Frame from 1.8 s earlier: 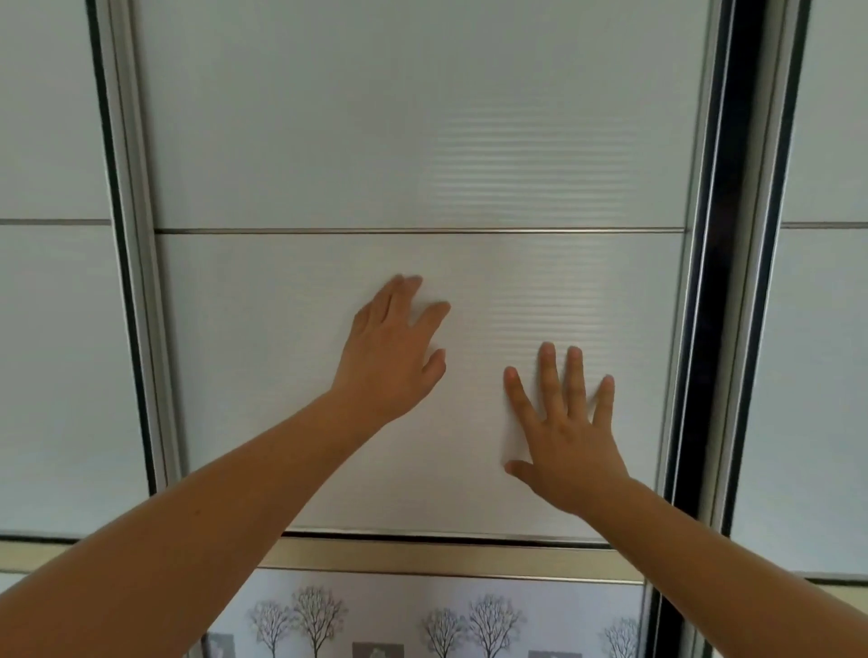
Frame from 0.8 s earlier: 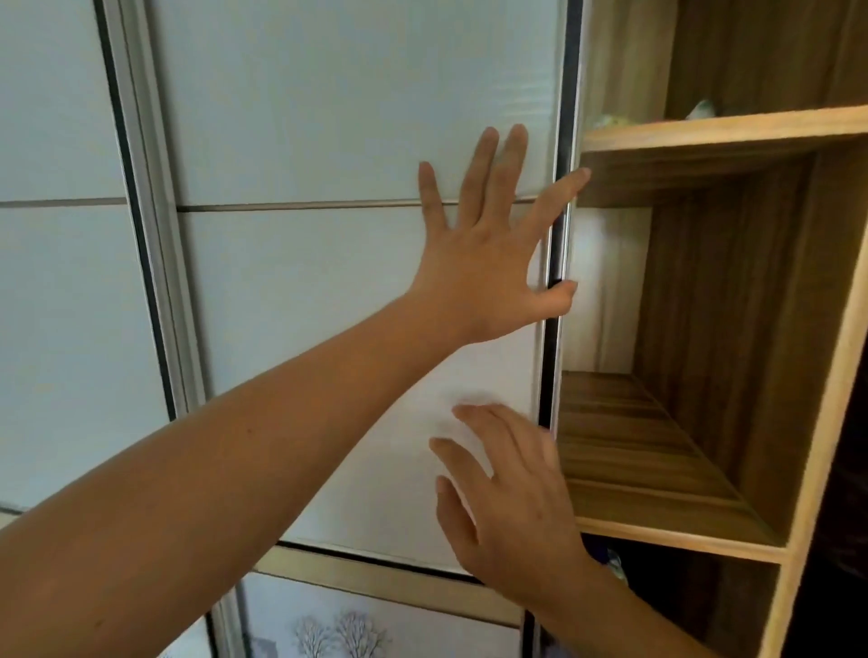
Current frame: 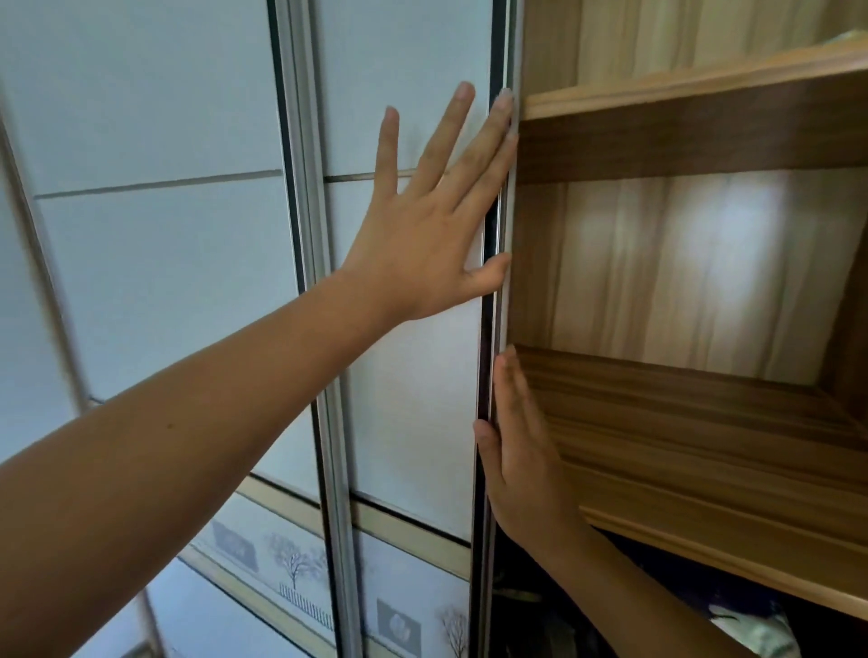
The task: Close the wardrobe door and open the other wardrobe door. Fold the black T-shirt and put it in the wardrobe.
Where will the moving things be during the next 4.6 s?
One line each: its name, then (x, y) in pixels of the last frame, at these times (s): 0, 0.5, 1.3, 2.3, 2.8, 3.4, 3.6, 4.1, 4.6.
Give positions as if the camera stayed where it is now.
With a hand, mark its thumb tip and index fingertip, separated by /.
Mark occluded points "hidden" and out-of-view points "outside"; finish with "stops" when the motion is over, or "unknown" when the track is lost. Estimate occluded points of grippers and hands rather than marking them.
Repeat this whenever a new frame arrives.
white sliding wardrobe door: (411, 346) (372, 342) (355, 347) (369, 439) hidden hidden hidden hidden hidden
left hand: (513, 248)/(509, 124) (416, 244)/(416, 152) (363, 256)/(350, 170) (643, 497)/(626, 466) outside unknown
right hand: (479, 417)/(502, 355) (402, 402)/(417, 346) (364, 406)/(377, 335) (779, 564)/(810, 566) outside unknown

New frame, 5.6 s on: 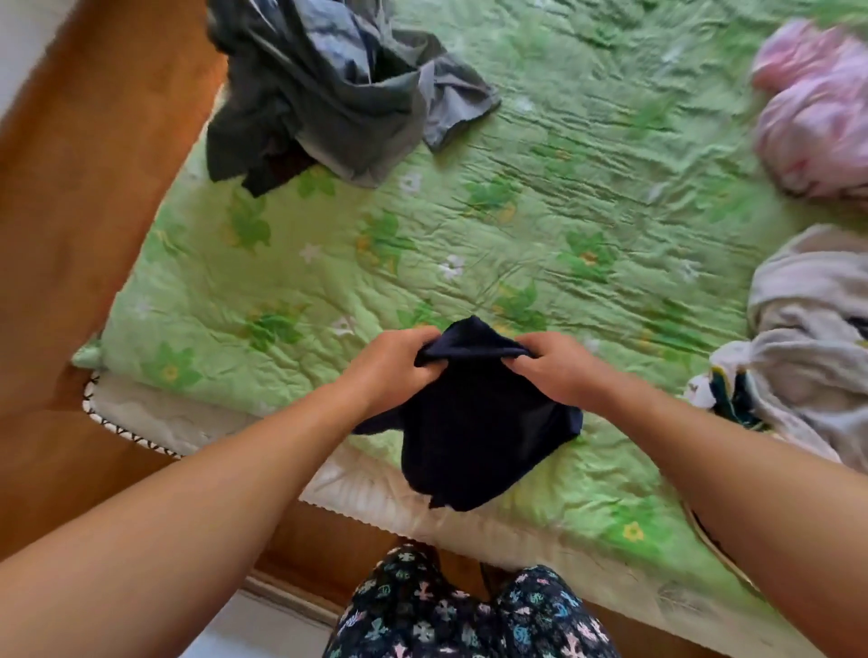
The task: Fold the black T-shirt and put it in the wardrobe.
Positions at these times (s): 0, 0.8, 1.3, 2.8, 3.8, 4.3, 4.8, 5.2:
black and gray T-shirt: (477, 414) outside outside (669, 218) outside (865, 127) (791, 180) (717, 205)

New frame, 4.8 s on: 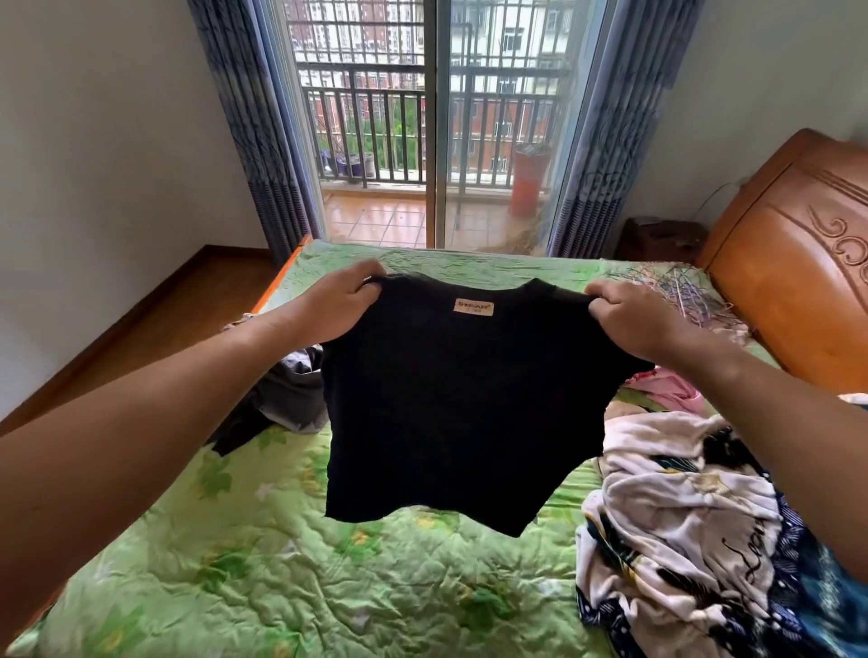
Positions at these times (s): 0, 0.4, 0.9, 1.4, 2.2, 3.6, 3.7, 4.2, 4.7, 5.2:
black and gray T-shirt: (468, 396) (463, 402) (471, 276) (467, 300) (457, 481) (456, 504) (456, 499) (455, 488) (455, 500) (455, 510)
left hand: (377, 282)/(389, 290) (389, 280)/(392, 280) (404, 155)/(400, 160) (405, 278)/(401, 275) (389, 593)/(408, 588) (398, 455)/(392, 439) (390, 433)/(382, 420) (374, 404)/(376, 396) (428, 522)/(425, 496) (428, 588)/(427, 556)
right hand: (590, 306)/(580, 314) (559, 302)/(565, 307) (556, 160)/(565, 165) (539, 278)/(545, 279) (537, 594)/(523, 596) (477, 459)/(479, 448) (494, 436)/(492, 425) (516, 408)/(508, 405) (459, 514)/(463, 489) (476, 576)/(478, 547)

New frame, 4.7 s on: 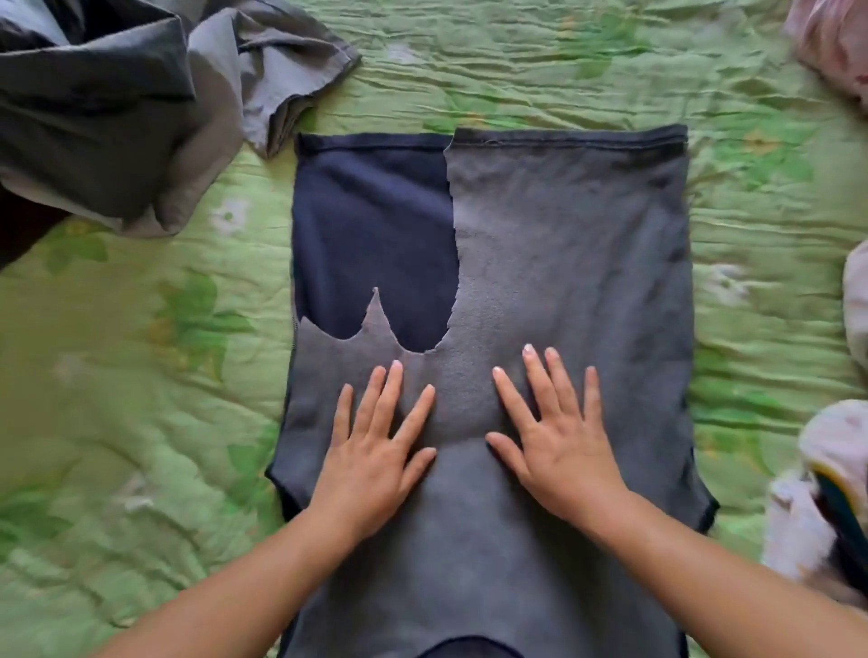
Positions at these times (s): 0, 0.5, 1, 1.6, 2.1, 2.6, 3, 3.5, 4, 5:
black and gray T-shirt: (488, 400) (487, 430) (488, 428) (495, 370) (491, 336) (488, 445) (484, 536) (482, 540) (482, 486) (479, 457)
left hand: (427, 447)/(422, 388) (422, 584)/(422, 512) outside (315, 367)/(326, 312) (324, 486)/(344, 459) (313, 636)/(344, 602) outside/(350, 642) (349, 541)/(353, 526) (331, 347)/(330, 341) (397, 502)/(388, 438)
right hand: (497, 432)/(508, 373) (525, 570)/(534, 498) outside (661, 384)/(655, 337) (620, 524)/(597, 495) outside/(595, 630) outside (619, 555)/(630, 558) (606, 342)/(612, 340) (541, 518)/(551, 444)

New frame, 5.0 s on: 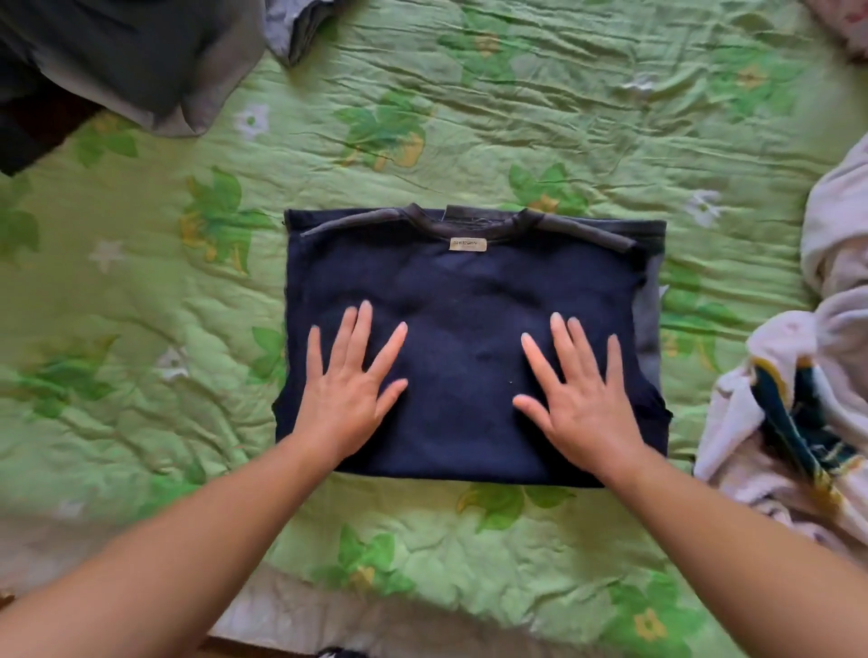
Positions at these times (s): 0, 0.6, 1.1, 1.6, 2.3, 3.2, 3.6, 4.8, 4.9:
black and gray T-shirt: (472, 346) (478, 352) (436, 379) (467, 384) (568, 347) (531, 377) (486, 378) (471, 392) (471, 394)
left hand: (399, 379)/(393, 325) (322, 427)/(283, 389) (314, 432)/(313, 421) (368, 462)/(374, 457) (668, 474)/(635, 475) (397, 381)/(389, 364) (395, 400)/(350, 318) (399, 361)/(395, 306) (401, 362)/(396, 305)
right hand: (522, 397)/(536, 340) (556, 443)/(553, 389) (313, 289)/(269, 273) (389, 245)/(371, 239) (664, 293)/(635, 267) (610, 331)/(614, 314) (589, 394)/(602, 386) (584, 321)/(596, 309) (572, 327)/(583, 300)

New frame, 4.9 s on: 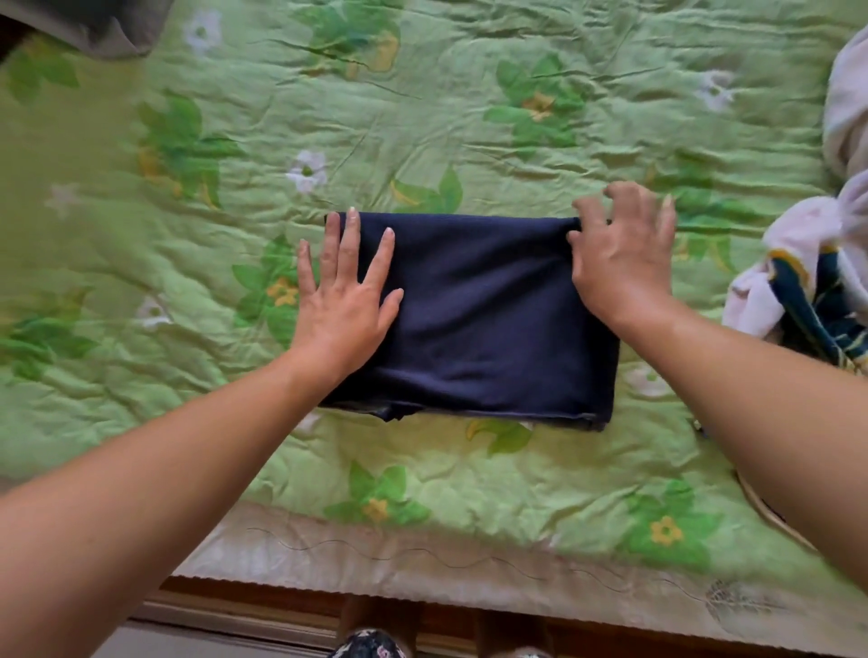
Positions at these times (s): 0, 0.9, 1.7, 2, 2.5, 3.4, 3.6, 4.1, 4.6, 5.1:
black and gray T-shirt: (472, 319) (471, 318) outside hidden hidden hidden hidden hidden hidden hidden
left hand: (396, 292)/(384, 229) (364, 326)/(358, 280) unknown
right hand: (575, 237)/(585, 208) (561, 349)/(575, 305) unknown

